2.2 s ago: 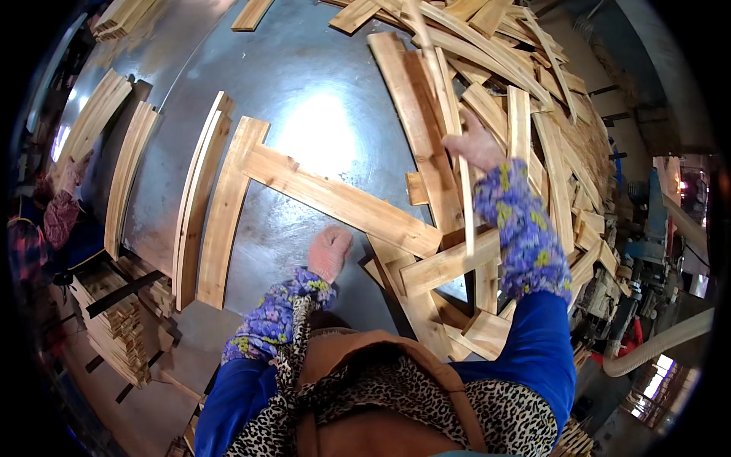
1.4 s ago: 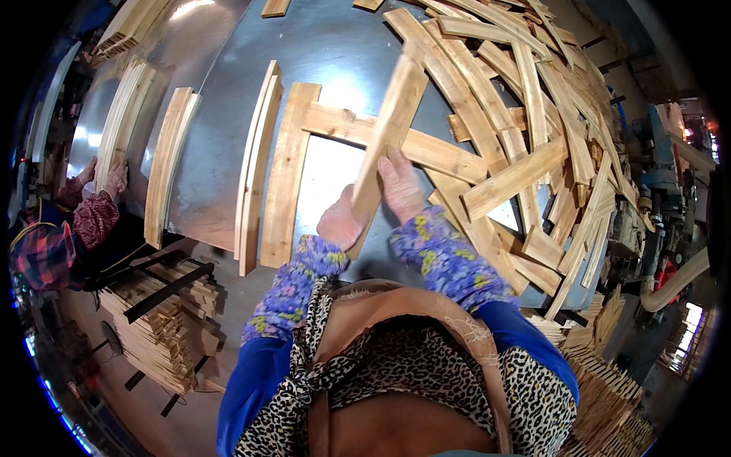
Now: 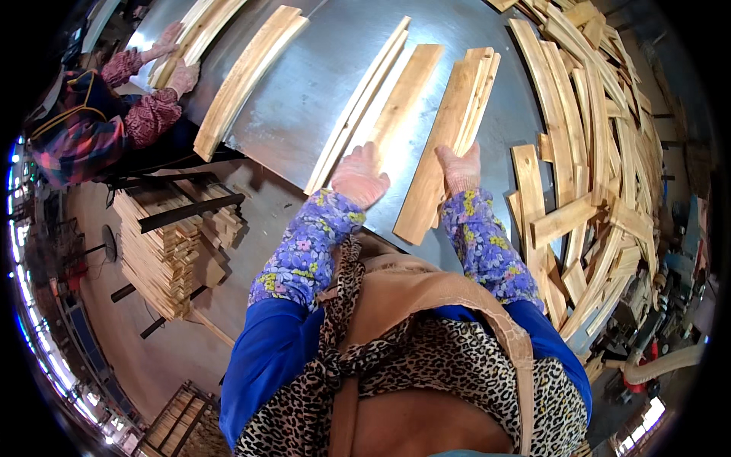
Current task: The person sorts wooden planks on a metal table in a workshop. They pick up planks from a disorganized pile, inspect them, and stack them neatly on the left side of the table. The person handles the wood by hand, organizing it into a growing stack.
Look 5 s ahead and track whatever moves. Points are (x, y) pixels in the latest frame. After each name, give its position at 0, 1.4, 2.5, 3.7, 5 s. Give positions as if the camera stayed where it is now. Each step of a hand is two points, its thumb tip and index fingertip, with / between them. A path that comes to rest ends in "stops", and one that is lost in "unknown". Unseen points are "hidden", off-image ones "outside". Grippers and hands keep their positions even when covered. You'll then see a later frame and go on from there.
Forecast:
long pale wooden plank: (475, 109) (334, 64) (365, 84) hidden hidden
wide knotty wooden plank: (440, 149) (320, 62) (359, 79) hidden hidden
wide tan wooden plank: (399, 109) (269, 68) (374, 110) hidden hidden
small bundle of pale planks: (356, 103) (300, 63) (352, 71) hidden hidden
knotty tan wooden plank: hidden hidden (490, 187) (364, 90) (364, 90)
pale wooden plank: hidden hidden hidden (455, 100) (428, 102)
light tan wooden plank: hidden hidden (566, 176) (566, 176) (430, 110)
left hand: (382, 175)/(367, 148) (289, 148)/(262, 111) (480, 198)/(466, 174) (406, 147)/(418, 135) (419, 163)/(392, 126)
right hand: (437, 146)/(456, 138) (289, 131)/(293, 126) (502, 182)/(508, 167) (452, 139)/(432, 140) (426, 144)/(431, 128)

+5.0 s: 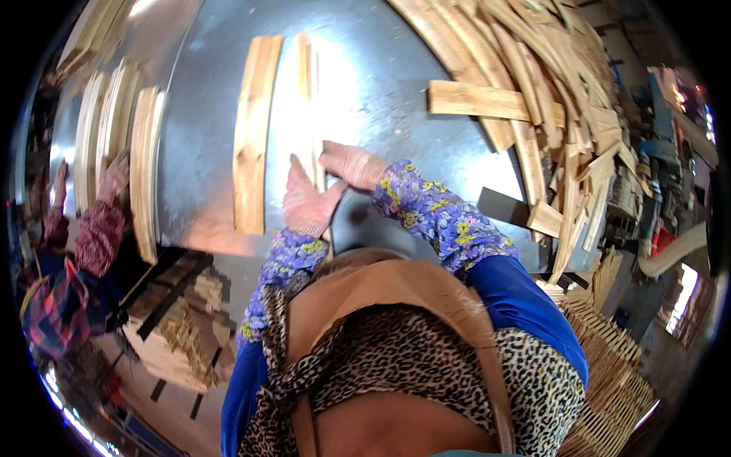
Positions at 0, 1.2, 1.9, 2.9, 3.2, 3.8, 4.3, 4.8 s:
pale wooden plank: (305, 114) (303, 107) (303, 107) (303, 107) (303, 107) (321, 105) stops
pale wooden plank: (314, 114) (311, 107) (311, 107) (311, 107) (311, 107) (328, 105) stops
light tan wooden plank: (321, 120) (320, 109) (320, 109) (320, 109) (320, 109) (333, 105) stops
bunch of long planks: hidden (397, 68) (395, 70) (393, 101) (378, 114) (359, 108) (349, 109) (346, 108)
wide pale wooden plank: hidden hidden (516, 29) (421, 138) (441, 149) (369, 128) (357, 122) (352, 121)
reddish-brown wooden plank: hidden hidden hidden (412, 111) (431, 116) (407, 131) (387, 143) (360, 122)
left hand: (332, 181)/(290, 157) (380, 131)/(387, 137) (371, 128)/(394, 146) (387, 143)/(388, 148) (376, 181)/(346, 159) (348, 171)/(302, 146) (354, 203)/(312, 160) (363, 198)/(318, 161)
right hand: (331, 158)/(332, 136) (457, 84)/(461, 76) (549, 66)/(552, 43) (422, 145)/(407, 140) (440, 167)/(439, 147) (355, 168)/(374, 141) (397, 177)/(384, 160) (354, 187)/(352, 165)

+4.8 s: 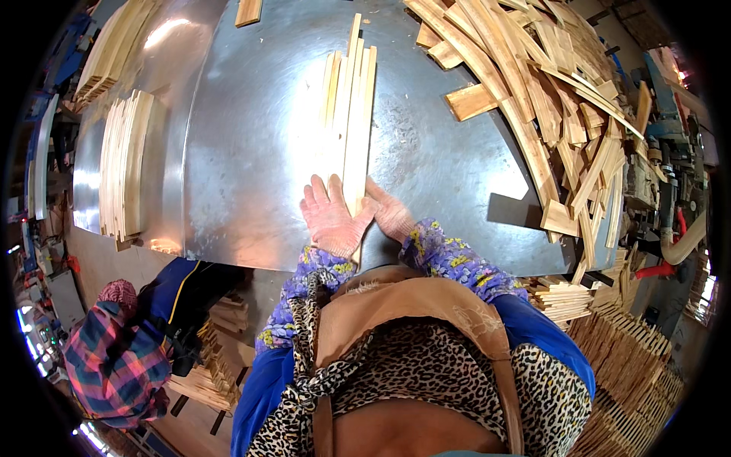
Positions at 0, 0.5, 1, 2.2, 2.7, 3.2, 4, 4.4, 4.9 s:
pale wooden plank: (328, 123) (247, 157) (234, 186) (234, 186) hidden hidden hidden hidden hidden
pale wooden plank: (335, 123) (254, 155) (243, 182) (243, 182) hidden hidden hidden hidden hidden
light tan wooden plank: (340, 126) (262, 157) (251, 180) (251, 180) hidden hidden hidden hidden hidden
bunch of long planks: (348, 126) (272, 139) (264, 155) (264, 155) hidden hidden hidden hidden hidden
wide pale wooden plank: (355, 137) (279, 158) (270, 169) (270, 169) hidden hidden hidden hidden hidden
reddish-brown wooden plank: (363, 137) (290, 159) (282, 163) (282, 163) hidden hidden hidden hidden hidden
bundle of light planks: hidden hidden hidden (402, 116) (392, 113) (378, 112) (375, 107) (367, 118) (321, 147)
golden wooden plank: hidden hidden hidden (542, 91) (475, 132) (393, 129) (395, 115) (384, 126) (334, 170)
broad pale wooden plank: hidden hidden hidden hidden hidden hidden (513, 22) (496, 76) (408, 156)
orange-streaked wooden plank: hidden hidden hidden hidden hidden hidden hidden (459, 50) (339, 202)
left hand: (372, 207)/(328, 176) (292, 249)/(258, 220) (320, 221)/(302, 189) (389, 206)/(376, 194) (374, 170)/(387, 174) (355, 159)/(400, 169) (364, 150)/(406, 163) (328, 165)/(389, 176) (293, 212)/(348, 212)
right hand: (363, 198)/(361, 179) (479, 103)/(505, 76) (529, 73)/(537, 63) (489, 123)/(511, 101) (476, 155)/(467, 137) (513, 148)/(524, 116) (523, 54)/(533, 33) (497, 85)/(498, 77) (402, 137)/(403, 128)

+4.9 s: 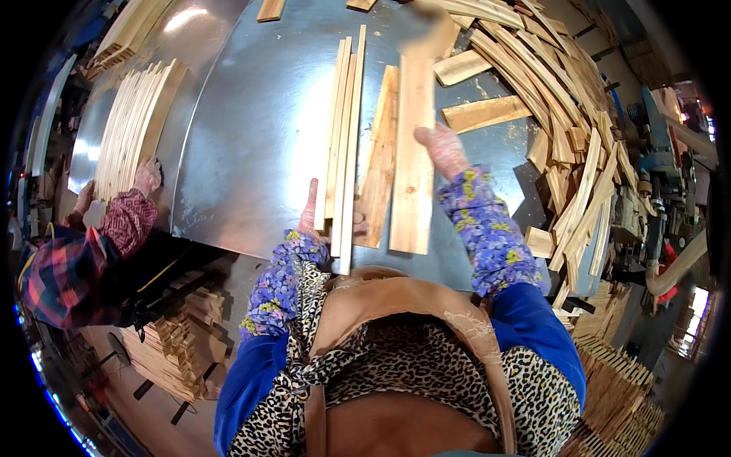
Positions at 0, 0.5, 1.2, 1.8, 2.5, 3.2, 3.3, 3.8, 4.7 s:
bundle of light planks: (340, 137) (321, 155) (309, 113) (305, 121) (301, 132) (301, 132) (301, 132) (301, 114) (266, 107)
golden wooden plank: (353, 149) (329, 161) (315, 113) (315, 123) hidden hidden hidden hidden hidden
broad pale wooden plank: (413, 149) (348, 157) (254, 149) (249, 145) (249, 145) hidden hidden hidden hidden
orange-streaked wooden plank: (379, 154) (379, 154) (379, 154) (359, 143) (374, 136) hidden hidden hidden hidden
long wide wooden plank: hidden hidden hidden hidden (577, 179) (526, 139) (441, 96) (343, 110) (416, 131)
smooth tan wooden plank: hidden hidden hidden hidden (549, 233) (544, 184) (497, 156) (336, 124) (419, 141)
left hand: (311, 177)/(357, 189) (296, 198)/(320, 193) (313, 217)/(284, 195) (323, 211)/(288, 176) (393, 162)/(375, 118) (481, 162)/(471, 151) (399, 154)/(381, 146) (311, 190)/(283, 170) (462, 216)/(449, 207)
right hand: (411, 130)/(411, 129) (339, 150)/(354, 143) (246, 140)/(281, 117) (352, 155)/(358, 151) (544, 223)/(562, 214) (532, 211)/(518, 198) (484, 182)/(479, 173) (333, 187)/(333, 179) (567, 230)/(570, 216)

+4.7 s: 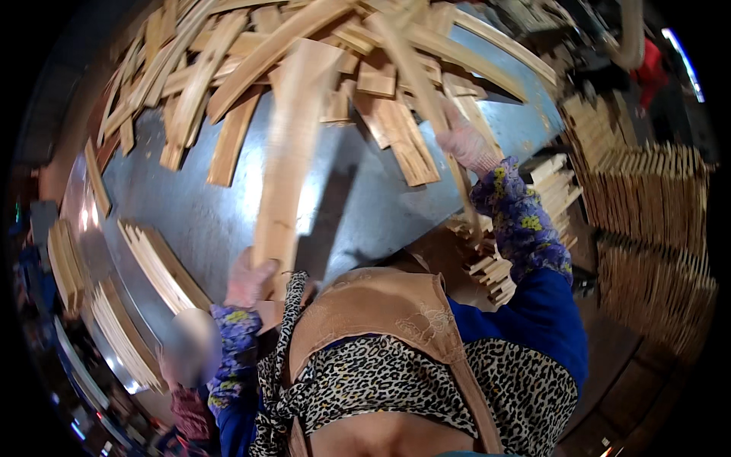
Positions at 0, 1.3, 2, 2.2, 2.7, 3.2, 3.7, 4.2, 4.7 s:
wide light wooden plank: (288, 171) (174, 266) (174, 266) (174, 266) (174, 266) (174, 266) (174, 266) (174, 266) hidden
grainy yellow wooden plank: (432, 109) (198, 183) hidden hidden hidden hidden hidden hidden hidden
bunch of wide pale planks: hidden hidden (176, 57) (181, 56) (191, 120) (148, 183) (96, 156) (128, 114) (112, 118)
pale plank with small knots: hidden hidden hidden hidden (145, 117) (140, 116) (176, 113) (184, 61) (198, 34)
left hand: (277, 258)/(273, 249) (216, 208)/(220, 201) (166, 93)/(153, 90) (168, 77)/(151, 82) (192, 176)/(182, 178) (173, 218)/(186, 216) (112, 178)/(111, 182) (137, 151)/(133, 145) (116, 145)/(112, 142)
right hand: (422, 136)/(426, 99) (200, 177)/(207, 177) (189, 63)/(205, 48) (188, 70)/(211, 46) (231, 175)/(232, 160) (163, 150)/(159, 121) (208, 145)/(214, 119) (206, 112)/(212, 91) (192, 48)/(203, 45)

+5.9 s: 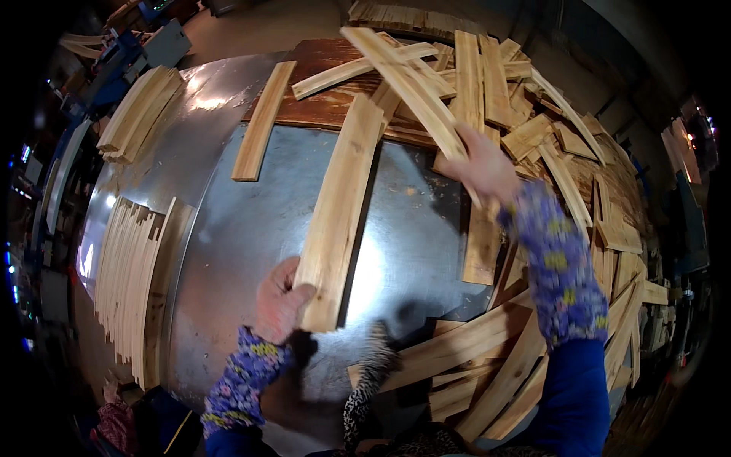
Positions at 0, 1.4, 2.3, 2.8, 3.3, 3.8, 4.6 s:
bunch of wide pale planks: (340, 206) (288, 280) (345, 273) (289, 327) (279, 370) (294, 371) (285, 375)
pale plank with small knots: (413, 97) (357, 194) (314, 272) (275, 314) (273, 335) (268, 332) hidden
long brown wooden plank: (482, 234) (482, 234) (490, 195) (467, 305) (371, 383) (598, 409) outside
left hand: (312, 289)/(314, 264) (280, 362)/(279, 341) (338, 355)/(345, 338) (257, 391)/(249, 372) (297, 394)/(261, 351) (292, 391)/(258, 366) (348, 403)/(330, 371)
right hand: (442, 165)/(454, 134) (427, 257)/(430, 214) (442, 236)/(473, 218) (441, 359)/(479, 322) (445, 428)/(464, 403) (530, 450)/(562, 437) (556, 452)/(547, 453)

